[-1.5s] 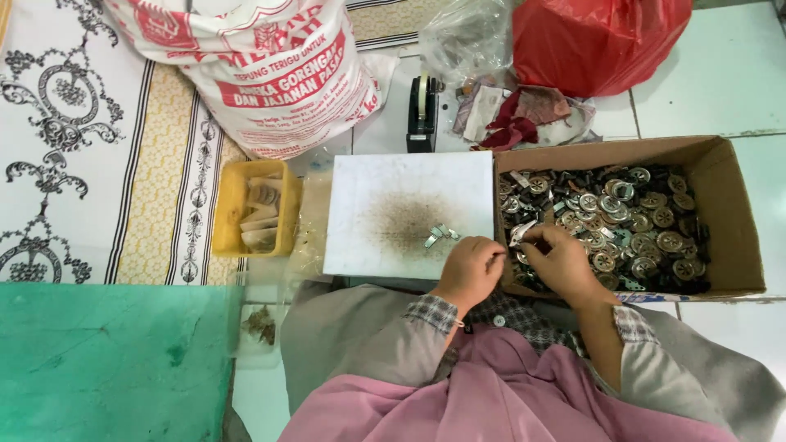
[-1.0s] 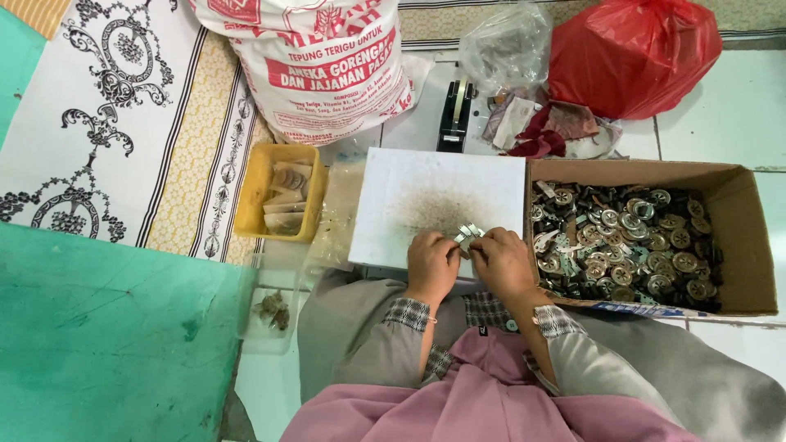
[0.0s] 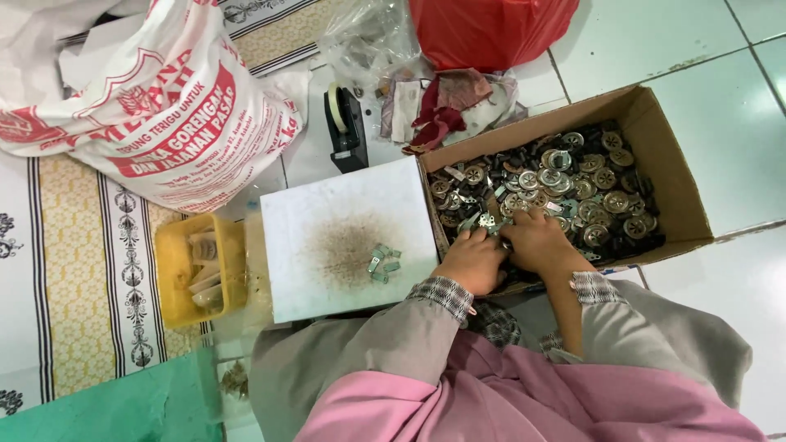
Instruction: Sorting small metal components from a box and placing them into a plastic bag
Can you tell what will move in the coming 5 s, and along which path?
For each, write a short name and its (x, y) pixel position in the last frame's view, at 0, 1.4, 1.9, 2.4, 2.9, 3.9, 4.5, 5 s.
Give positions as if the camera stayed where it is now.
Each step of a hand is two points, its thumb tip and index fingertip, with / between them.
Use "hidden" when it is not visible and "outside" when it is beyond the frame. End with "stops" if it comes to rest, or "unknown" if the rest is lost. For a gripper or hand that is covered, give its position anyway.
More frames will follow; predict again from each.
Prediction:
left hand: (504, 270)/(494, 263) (492, 259)/(485, 254) (491, 246)/(494, 235) (493, 244)/(492, 240) stops
right hand: (513, 252)/(508, 236) (532, 234)/(536, 227) (521, 246)/(522, 245) (529, 236)/(526, 232) (522, 249)/(522, 239) (526, 263)/(528, 260) (547, 234)/(537, 235) (526, 245)/(526, 232)

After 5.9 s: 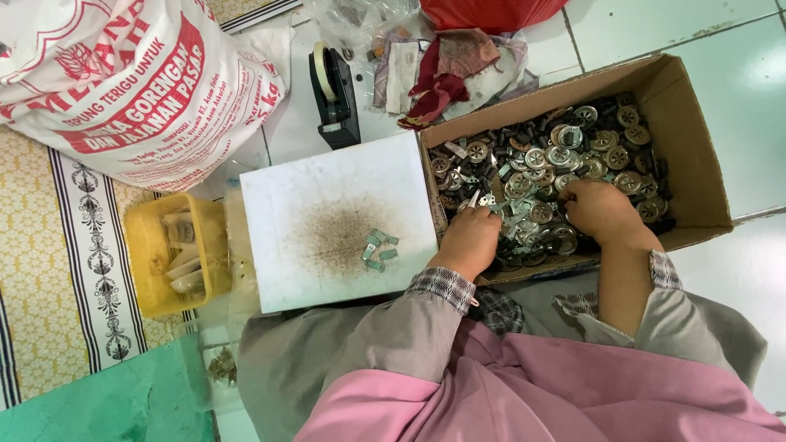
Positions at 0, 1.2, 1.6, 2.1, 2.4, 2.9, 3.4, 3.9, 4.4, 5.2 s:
small flat metal clip: (564, 201) (387, 239) (358, 242) hidden hidden hidden hidden hidden hidden hidden
left hand: (489, 230)/(491, 225) (340, 255)/(346, 257) (343, 245)/(344, 244) (352, 257)/(354, 248) (452, 264)/(457, 255) (476, 225)/(479, 214) (481, 223)/(482, 221) (480, 214)/(480, 210) (485, 215)/(480, 219) (470, 236)/(465, 245)
right hand: (570, 204)/(563, 202) (401, 240)/(390, 238) (373, 235)/(365, 233) (480, 235)/(472, 225) (560, 204)/(558, 189) (506, 177)/(497, 167) (516, 187)/(516, 181) (496, 214)/(500, 208) (491, 166)/(491, 152) (497, 198)/(496, 190)

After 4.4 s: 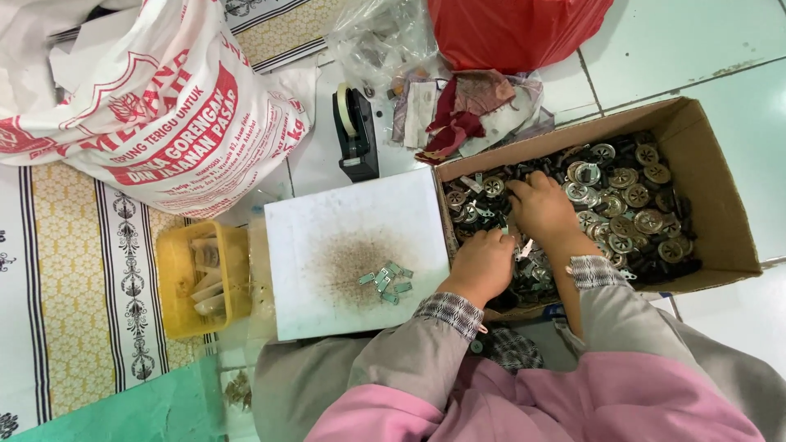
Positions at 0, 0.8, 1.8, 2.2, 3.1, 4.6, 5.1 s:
small flat metal clip: hidden (507, 226) (412, 271) hidden hidden hidden hidden
left hand: (508, 248)/(503, 251) (495, 268)/(490, 277) (371, 291)/(371, 283) (449, 305)/(451, 301) (520, 292)/(497, 286) stops
right hand: (512, 200)/(512, 186) (519, 231)/(518, 223) (424, 272)/(420, 268) (578, 251)/(577, 233) (559, 241)/(560, 234) (554, 237)/(550, 231) (541, 250)/(542, 245)

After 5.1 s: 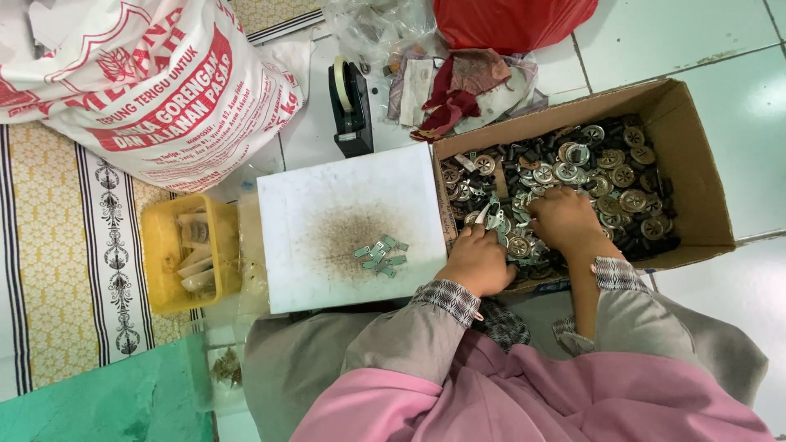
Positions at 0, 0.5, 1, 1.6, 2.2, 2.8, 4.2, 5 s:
left hand: (514, 266)/(493, 260) (511, 265)/(492, 258) (509, 259)/(493, 258) (510, 257)/(493, 257) (505, 255)/(493, 254) (500, 249)/(496, 249) (499, 241)/(500, 233) (502, 241)/(500, 239)
right hand: (535, 222)/(536, 217) (544, 211)/(538, 205) (526, 240)/(524, 231) (529, 246)/(533, 246) (532, 240)/(535, 248) (518, 253)/(527, 245) (517, 238)/(520, 235) (523, 231)/(520, 221)

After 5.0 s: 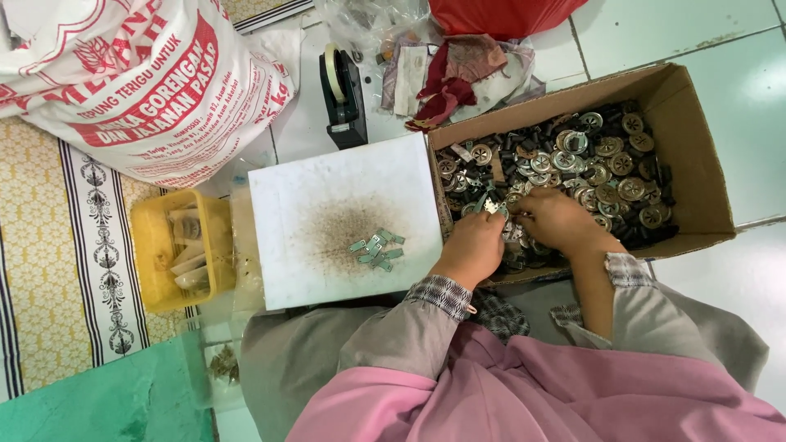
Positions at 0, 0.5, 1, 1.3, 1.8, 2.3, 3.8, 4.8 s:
right hand: (520, 222)/(517, 211) (520, 217)/(524, 210) (566, 185)/(591, 155) (529, 202)/(537, 178) (584, 184)/(591, 166) (587, 178)/(576, 164) (512, 215)/(515, 193) (577, 188)/(575, 186)

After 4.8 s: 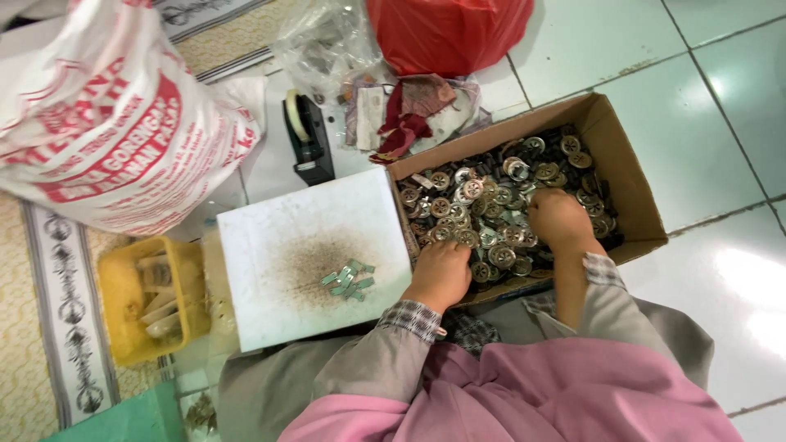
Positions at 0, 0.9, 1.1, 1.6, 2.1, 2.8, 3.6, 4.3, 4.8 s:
small flat metal clip: hidden hidden hidden hidden hidden hidden (523, 225) (371, 272) hidden
left hand: (464, 266)/(462, 258) (359, 294)/(358, 289) (357, 291)/(354, 287) (459, 273)/(459, 262) (484, 236)/(487, 234) (488, 240)/(489, 240) (499, 256)/(500, 250) (360, 278)/(356, 275) (469, 259)/(467, 249)
right hand: (536, 210)/(535, 208) (393, 276)/(392, 273) (389, 279)/(387, 272) (561, 225)/(551, 213) (548, 216)/(538, 216) (532, 225)/(527, 224) (525, 233)/(529, 230) (393, 273)/(387, 265) (544, 231)/(536, 219)

